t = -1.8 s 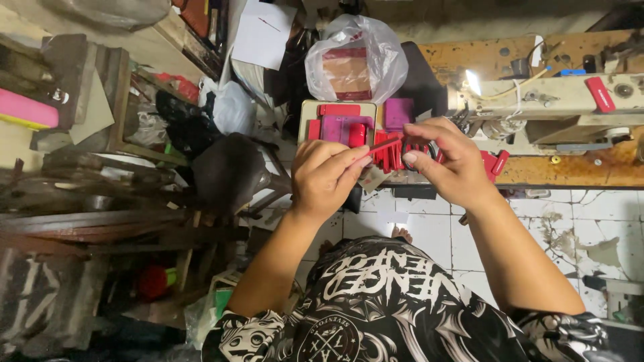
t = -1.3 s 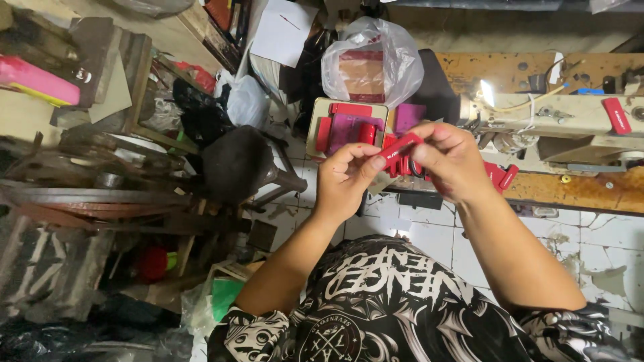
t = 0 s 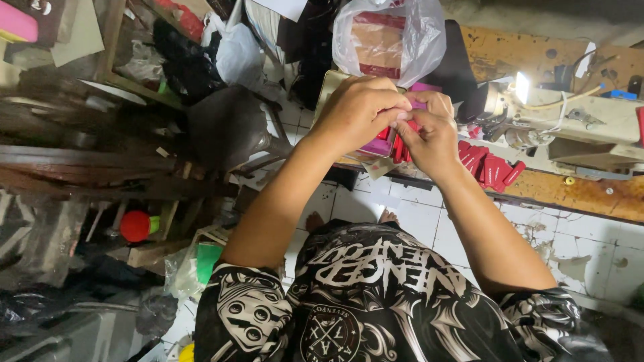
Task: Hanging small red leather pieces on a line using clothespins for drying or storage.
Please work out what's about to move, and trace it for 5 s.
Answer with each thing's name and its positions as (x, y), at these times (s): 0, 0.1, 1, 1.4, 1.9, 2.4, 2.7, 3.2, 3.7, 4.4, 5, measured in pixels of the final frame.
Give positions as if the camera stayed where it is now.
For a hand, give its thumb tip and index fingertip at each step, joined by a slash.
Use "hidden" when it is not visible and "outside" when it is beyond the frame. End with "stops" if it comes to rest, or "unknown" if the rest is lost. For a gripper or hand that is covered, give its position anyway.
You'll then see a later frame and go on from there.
red leather tag with white lettering: (399, 121) (397, 121) (393, 121) (391, 115) (380, 117) (389, 122) (397, 124) (402, 124) (400, 124) stops
left hand: (404, 114)/(408, 112) (403, 114)/(406, 112) (392, 116)/(395, 113) (387, 111)/(387, 109) (371, 113)/(371, 110) (376, 113)/(375, 117) (381, 115)/(379, 119) (383, 118)/(382, 123) (385, 123)/(390, 118) (386, 117)/(387, 119) (385, 118)/(385, 119)
right hand: (392, 119)/(400, 120) (393, 118)/(399, 119) (390, 121)/(398, 123) (390, 122)/(396, 121) (389, 123)/(393, 122) (394, 127)/(400, 125) (403, 130)/(409, 127) (408, 127)/(414, 126) (400, 132)/(407, 126) (399, 137)/(405, 110) (396, 125)/(396, 123)

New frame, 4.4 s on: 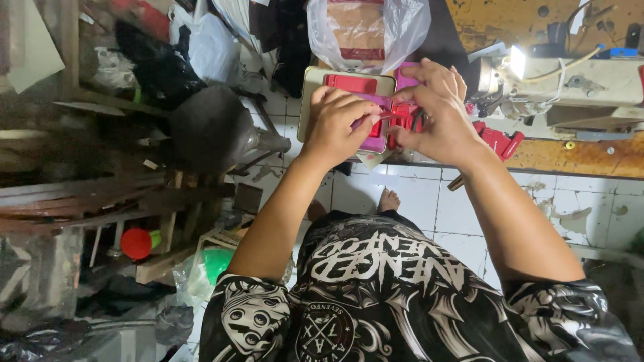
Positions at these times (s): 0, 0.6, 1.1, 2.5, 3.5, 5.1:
red leather tag with white lettering: (387, 116) (387, 114) (382, 112) (385, 116) (403, 114) (604, 355)
left hand: (375, 113)/(377, 115) (374, 114)/(375, 115) (372, 120)/(380, 85) (368, 119)/(385, 99) (385, 122)/(403, 91) unknown
right hand: (391, 132)/(395, 102) (387, 118)/(387, 115) (382, 117)/(387, 112) (403, 125)/(402, 115) (419, 123)/(421, 112) (585, 352)/(587, 361)

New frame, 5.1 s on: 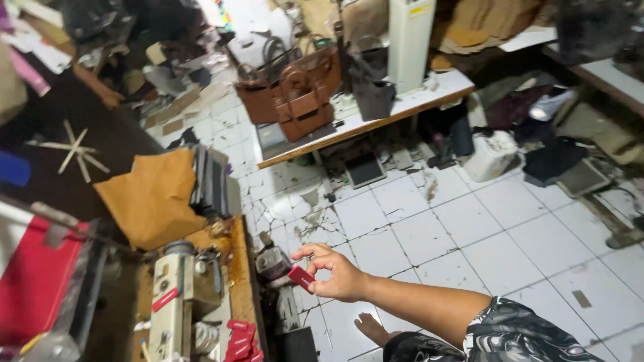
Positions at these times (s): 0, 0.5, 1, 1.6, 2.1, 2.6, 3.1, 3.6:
red leather tag with white lettering: (303, 279) (463, 191) outside outside outside outside outside outside
right hand: (309, 285)/(313, 284) (464, 204)/(464, 199) outside outside outside outside outside outside

